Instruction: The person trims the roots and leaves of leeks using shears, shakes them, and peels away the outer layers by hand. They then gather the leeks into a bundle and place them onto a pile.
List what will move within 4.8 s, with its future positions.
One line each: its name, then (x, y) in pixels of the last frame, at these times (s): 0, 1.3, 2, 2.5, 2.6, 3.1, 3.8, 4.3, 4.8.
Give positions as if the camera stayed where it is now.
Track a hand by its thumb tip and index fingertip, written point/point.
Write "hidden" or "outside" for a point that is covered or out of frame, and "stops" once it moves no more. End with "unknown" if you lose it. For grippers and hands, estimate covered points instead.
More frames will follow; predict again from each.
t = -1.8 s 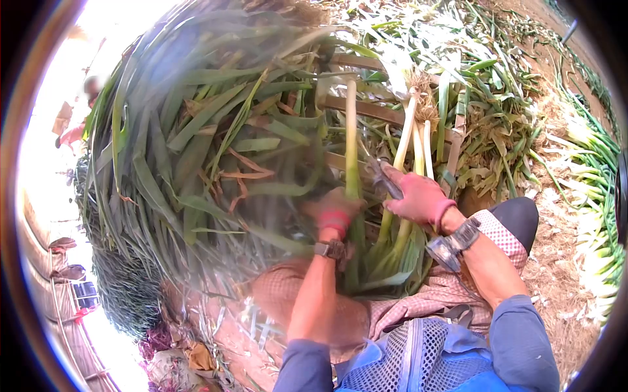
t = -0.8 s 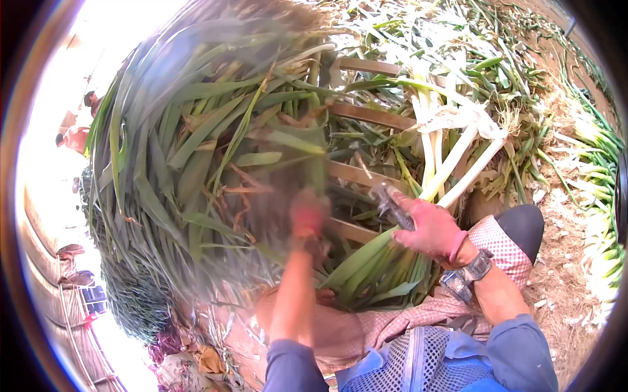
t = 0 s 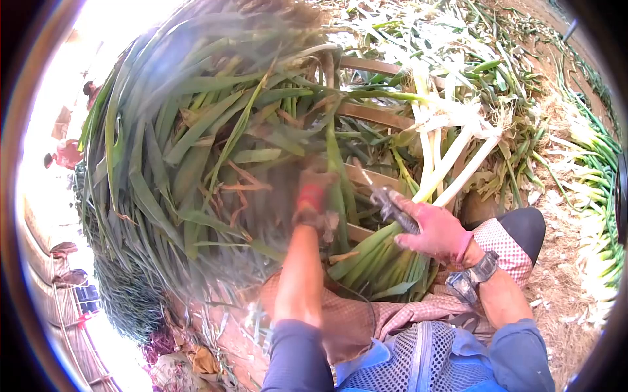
dark trimming tool with metal tip: (391, 207) (359, 125) (380, 177) (384, 231) (385, 219) (375, 189) (367, 221) (385, 204) (371, 216)
slender yellow-green leek: (335, 163) (352, 162) (356, 169) (354, 187) (357, 185) (415, 180) (375, 187) stops
bunch of leafy untrimmed leeks: hidden hidden hidden hidden hidden hidden (254, 143) (292, 134) (279, 180)
left hand: (335, 169)/(331, 169) (360, 173)/(349, 178) (361, 187)/(357, 178) (361, 205)/(359, 195) (361, 205)/(359, 196) (397, 248)/(388, 239) (258, 159)/(256, 152) (301, 151)/(302, 146) (290, 204)/(260, 185)
right hand: (400, 238)/(395, 192) (363, 144)/(362, 112) (390, 200)/(385, 162) (395, 262)/(393, 221) (394, 249)/(393, 207) (385, 218)/(384, 173) (380, 253)/(377, 210) (394, 238)/(392, 193) (383, 247)/(377, 203)

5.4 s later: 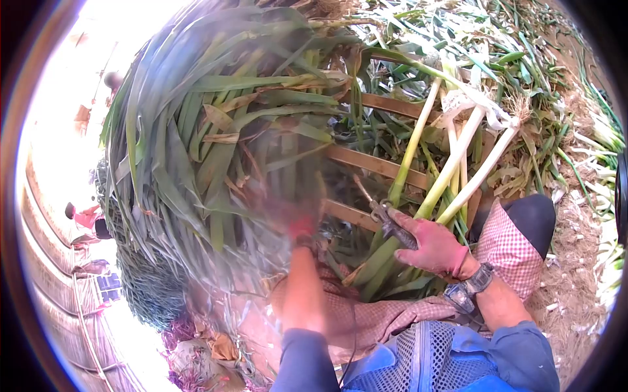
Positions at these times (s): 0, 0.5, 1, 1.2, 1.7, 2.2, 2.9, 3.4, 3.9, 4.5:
dark trimming tool with metal tip: (388, 220) (406, 219) (415, 214) (416, 214) (416, 222) (402, 230) (368, 155) (374, 175) (375, 148) (410, 239)
leek with curved pale stalk: hidden hidden hidden hidden (310, 164) (350, 208) (334, 184) (327, 185) (340, 191) (344, 198)
bunch of leafy untrimmed leeks: (299, 171) (309, 179) (353, 193) (351, 190) (351, 190) hidden hidden hidden hidden hidden
left hand: (306, 192)/(261, 186) (324, 207)/(309, 204) (382, 266)/(364, 263) (363, 233)/(345, 236) (324, 159)/(305, 147) (365, 218)/(350, 204) (364, 200)/(348, 192) (360, 197)/(357, 193) (377, 210)/(369, 208) (375, 200)/(367, 193)
right hand: (400, 253)/(396, 211) (416, 253)/(413, 206) (425, 252)/(424, 201) (424, 248)/(423, 197) (425, 260)/(424, 209) (419, 265)/(415, 214) (380, 186)/(375, 140) (387, 209)/(381, 165) (388, 180)/(385, 132) (428, 275)/(418, 224)

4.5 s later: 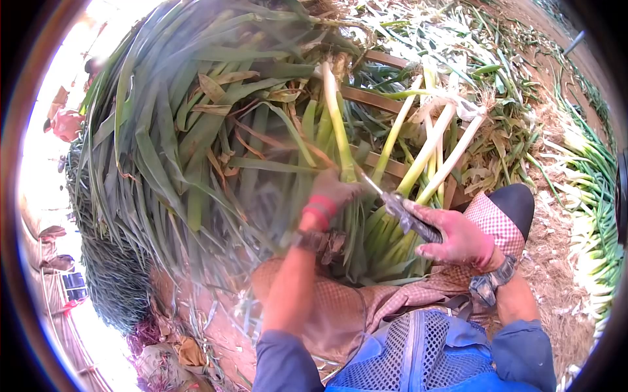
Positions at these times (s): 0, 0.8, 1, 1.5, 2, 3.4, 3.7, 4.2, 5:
dark trimming tool with metal tip: (400, 213) (378, 164) (372, 131) (400, 181) (411, 174) (370, 160) (373, 126) (375, 123) (416, 142)
leek with curved pale stalk: (346, 160) (345, 157) (349, 153) (387, 156) (400, 163) stops
leek with white stalk and green leaves: hidden hidden hidden (327, 127) (332, 112) (341, 146) (340, 143) (341, 141) (400, 142)
left hand: (360, 181)/(351, 176) (353, 177)/(344, 175) (360, 177)/(351, 173) (399, 210)/(384, 205) (336, 116)/(329, 113) (348, 166)/(327, 155) (347, 164)/(329, 157) (352, 163)/(331, 159) (396, 163)/(375, 163)
right hand: (420, 247)/(407, 198) (393, 197)/(386, 151) (379, 158)/(377, 117) (412, 212)/(406, 165) (416, 203)/(418, 162) (374, 188)/(375, 149) (370, 140)/(375, 111) (374, 136)/(377, 106) (423, 170)/(424, 131)

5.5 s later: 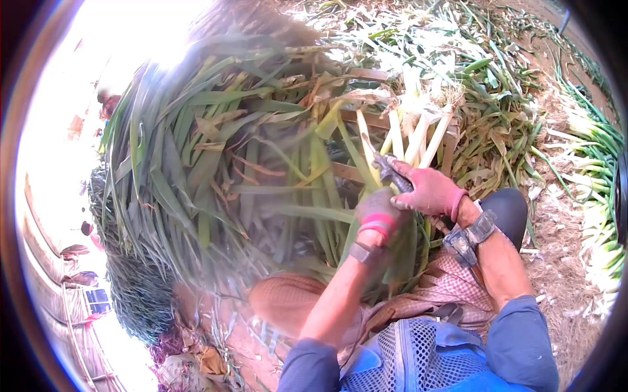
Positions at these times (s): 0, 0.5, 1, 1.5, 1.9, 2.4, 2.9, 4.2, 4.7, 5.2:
dark trimming tool with metal tip: (390, 171) (375, 176) (353, 181) (348, 190) (345, 131) (361, 164) (360, 206) (352, 179) (348, 132) (366, 189)
leek with white stalk and green leaves: (399, 160) (382, 168) stops
slender leek with green leaves: (319, 157) (312, 156) (311, 135) (314, 159) (316, 159) (320, 161) (318, 167) (313, 164) (310, 165) (343, 170)
left hand: (408, 201)/(392, 200) (341, 167)/(336, 165) (328, 149)/(314, 154) (328, 191)/(320, 190) (332, 187)/(321, 187) (336, 181)/(334, 185) (343, 187)/(329, 188) (341, 186)/(330, 186) (342, 188)/(329, 192) (376, 215)/(365, 211)
right hand: (398, 195)/(396, 156) (386, 200)/(385, 159) (363, 204)/(360, 165) (358, 213)/(354, 175) (344, 151)/(349, 121) (365, 187)/(363, 152) (370, 235)/(368, 194) (359, 197)/(355, 160) (352, 146)/(351, 119) (374, 212)/(371, 172)

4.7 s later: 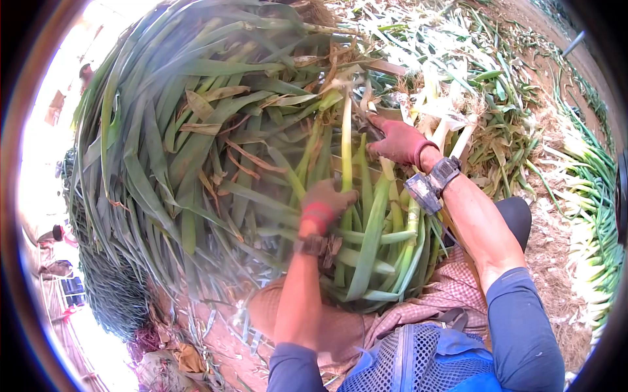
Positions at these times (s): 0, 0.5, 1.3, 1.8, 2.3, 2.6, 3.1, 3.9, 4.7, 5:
dark trimming tool with metal tip: (369, 127) (392, 196) (368, 191) (358, 196) (357, 122) (359, 124) (372, 187) (341, 164) (353, 107) (352, 125)
slender leek with green leaves: (346, 167) (396, 181) (384, 175) (384, 175) (384, 175) (384, 175) (384, 175) hidden hidden hidden
thin leek with green leaves: hidden (323, 167) (322, 150) (320, 159) (325, 159) (327, 161) (343, 179) (384, 155) hidden hidden
leek with white stalk and green leaves: hidden hidden hidden (311, 152) (311, 152) (311, 152) (311, 152) (313, 135) (319, 135) (321, 141)
left hand: (357, 190)/(338, 192) (395, 223)/(379, 216) (322, 165)/(308, 160) (323, 172)/(312, 170) (327, 174)/(312, 175) (326, 178)/(313, 178) (344, 202)/(327, 199) (318, 155)/(310, 147) (327, 154)/(310, 152) (324, 162)/(311, 160)
right hand: (373, 145)/(371, 113) (402, 223)/(397, 176) (376, 217)/(373, 171) (365, 219)/(362, 175) (355, 141)/(359, 108) (358, 144)/(364, 113) (378, 214)/(376, 169) (346, 186)/(346, 148) (352, 122)/(357, 95) (356, 143)/(356, 115)

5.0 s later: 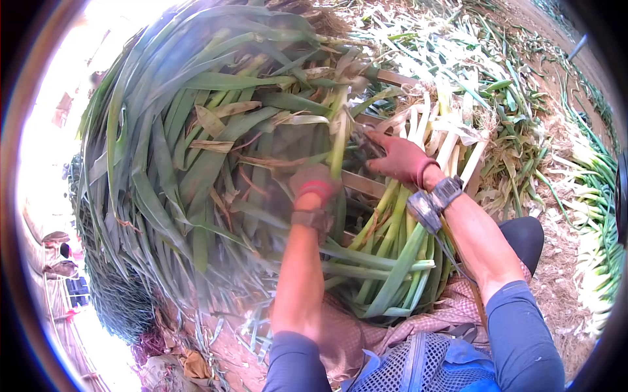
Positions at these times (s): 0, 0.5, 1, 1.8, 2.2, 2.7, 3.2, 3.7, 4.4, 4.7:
dark trimming tool with metal tip: (368, 143) (400, 194) (409, 181) (389, 208) (389, 202) (400, 182) (381, 217) (370, 152) (383, 171) (381, 169)
leek with white stalk and green leaves: (337, 160) (360, 184) (390, 212) (389, 181) stops
yellow-green leek with loose skin: hidden hidden (324, 163) (342, 171) (337, 159) (337, 141) (338, 179) (338, 177) (351, 192) (362, 204)
left hand: (339, 179)/(325, 177) (351, 209)/(342, 200) (370, 220)/(364, 220) (346, 208)/(339, 202) (343, 178)/(329, 161) (347, 149)/(336, 148) (343, 196)/(339, 192) (345, 199)/(340, 195) (363, 224)/(356, 220) (378, 248)/(370, 237)
right hand: (373, 162)/(372, 132) (405, 230)/(402, 185) (408, 210)/(416, 166) (396, 234)/(392, 189) (395, 227)/(392, 183) (404, 219)/(404, 175) (388, 244)/(381, 194) (368, 172)/(370, 139) (382, 192)/(381, 151) (381, 190)/(380, 151)

